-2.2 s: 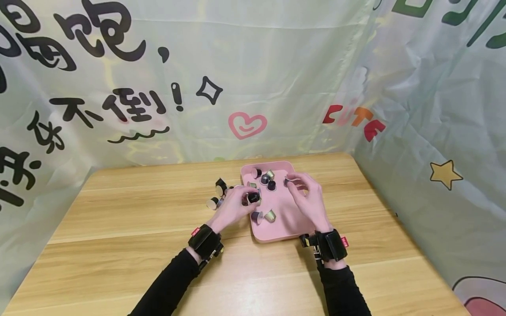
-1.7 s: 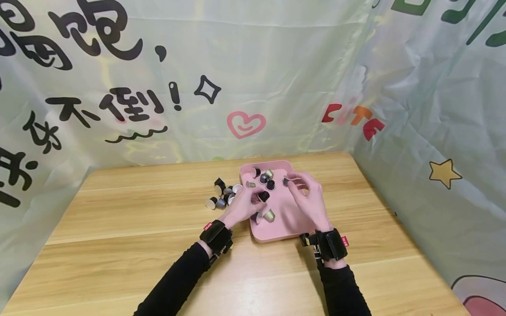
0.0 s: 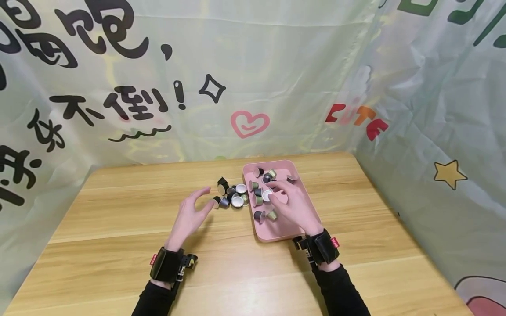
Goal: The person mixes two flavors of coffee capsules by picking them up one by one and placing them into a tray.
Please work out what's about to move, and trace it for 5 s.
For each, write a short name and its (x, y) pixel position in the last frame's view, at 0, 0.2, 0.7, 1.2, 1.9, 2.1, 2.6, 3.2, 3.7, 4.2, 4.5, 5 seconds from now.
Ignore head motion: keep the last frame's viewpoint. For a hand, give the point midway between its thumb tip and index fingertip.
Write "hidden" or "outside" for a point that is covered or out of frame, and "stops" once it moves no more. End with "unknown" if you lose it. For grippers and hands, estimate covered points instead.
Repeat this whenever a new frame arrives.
black coffee capsule: (237, 201) (237, 201) (237, 201) (237, 201) (238, 202) (237, 202) (236, 205) (235, 210) (236, 208) (244, 203) (253, 200) (275, 192)
right hand: (272, 191) (271, 189) (262, 186) (248, 192) (240, 205) (240, 206) (240, 208) (239, 212) (237, 211) (242, 208) (252, 205) (276, 198)

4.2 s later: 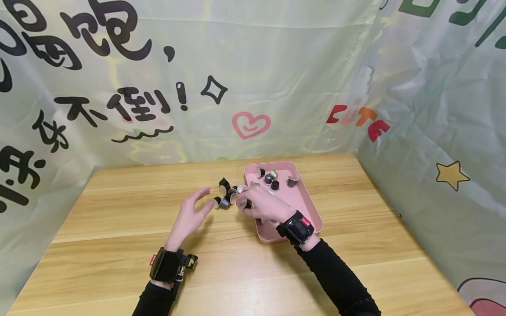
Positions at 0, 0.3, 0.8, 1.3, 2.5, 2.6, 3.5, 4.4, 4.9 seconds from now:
black coffee capsule: (246, 204) (254, 200) (276, 192) (285, 193) (289, 201) stops
black coffee capsule: (217, 202) (217, 202) (217, 202) (217, 202) (217, 202) (217, 202) (216, 202) (213, 210) (207, 217)
right hand: (244, 208) (253, 205) (277, 198) (289, 199) (284, 199) (281, 198) (278, 192) stops

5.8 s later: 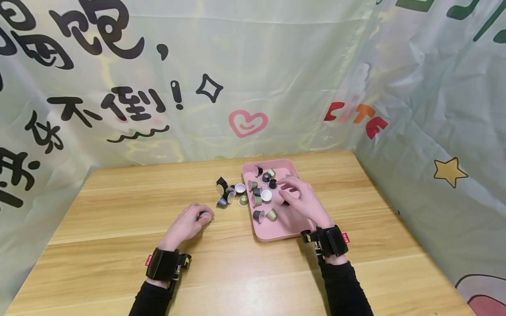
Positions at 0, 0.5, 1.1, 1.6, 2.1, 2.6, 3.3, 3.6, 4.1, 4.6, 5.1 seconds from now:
black coffee capsule: (203, 217) (219, 212) (257, 223) (264, 228) stops
left hand: (215, 219) (229, 212) (269, 223) (272, 227) (232, 208) (210, 199) stops
right hand: (282, 188) (290, 182) (290, 182) (290, 182) (283, 185) (276, 190) (261, 187) (253, 187) (244, 185) (244, 190) (245, 191)

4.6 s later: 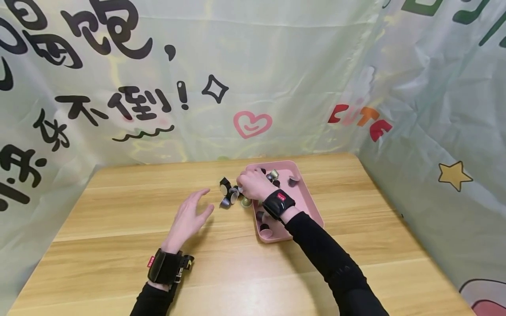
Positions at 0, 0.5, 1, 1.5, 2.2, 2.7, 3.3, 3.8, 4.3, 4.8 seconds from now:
black coffee capsule: (241, 189) (240, 188) (242, 183) (265, 168) (279, 171) (278, 174) (280, 176) stops
left hand: (213, 198) (213, 198) (213, 198) (213, 198) (214, 198) (215, 199) (218, 201) (224, 205) (240, 205) (248, 203)
right hand: (248, 190) (249, 192) (242, 187) (260, 170) (282, 175) (282, 175) (278, 174) (284, 184) stops

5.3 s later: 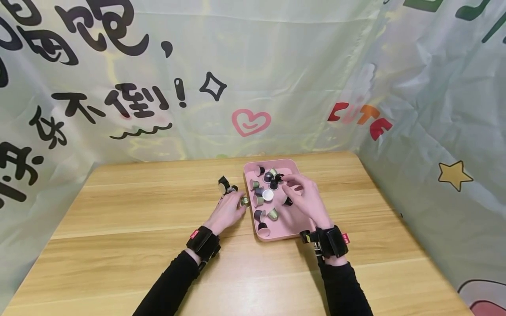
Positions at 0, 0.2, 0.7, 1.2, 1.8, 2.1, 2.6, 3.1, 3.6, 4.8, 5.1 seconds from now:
green coffee capsule: (244, 202) (244, 202) (241, 206) (242, 206) (260, 212) (267, 214) (304, 213) stops
left hand: (249, 202) (251, 203) (247, 207) (250, 208) (266, 215) (273, 216) (263, 216) (228, 205) (215, 201) (223, 214) (219, 213)
right hand: (287, 183) (287, 183) (290, 183) (293, 182) (300, 180) (302, 178) (302, 179) (298, 180) (291, 182) stops

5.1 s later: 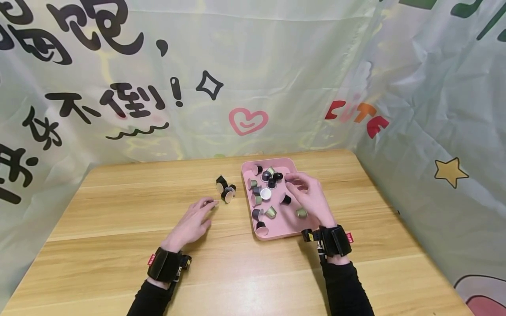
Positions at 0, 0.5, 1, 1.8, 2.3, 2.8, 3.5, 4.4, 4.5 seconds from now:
purple-gray coffee capsule: (213, 207) (203, 216) (203, 217) (207, 213) (213, 209) (228, 197) (241, 178) (249, 173) (249, 173)
left hand: (217, 212) (212, 221) (211, 221) (215, 213) (221, 208) (236, 197) (249, 178) (250, 172) (248, 173)

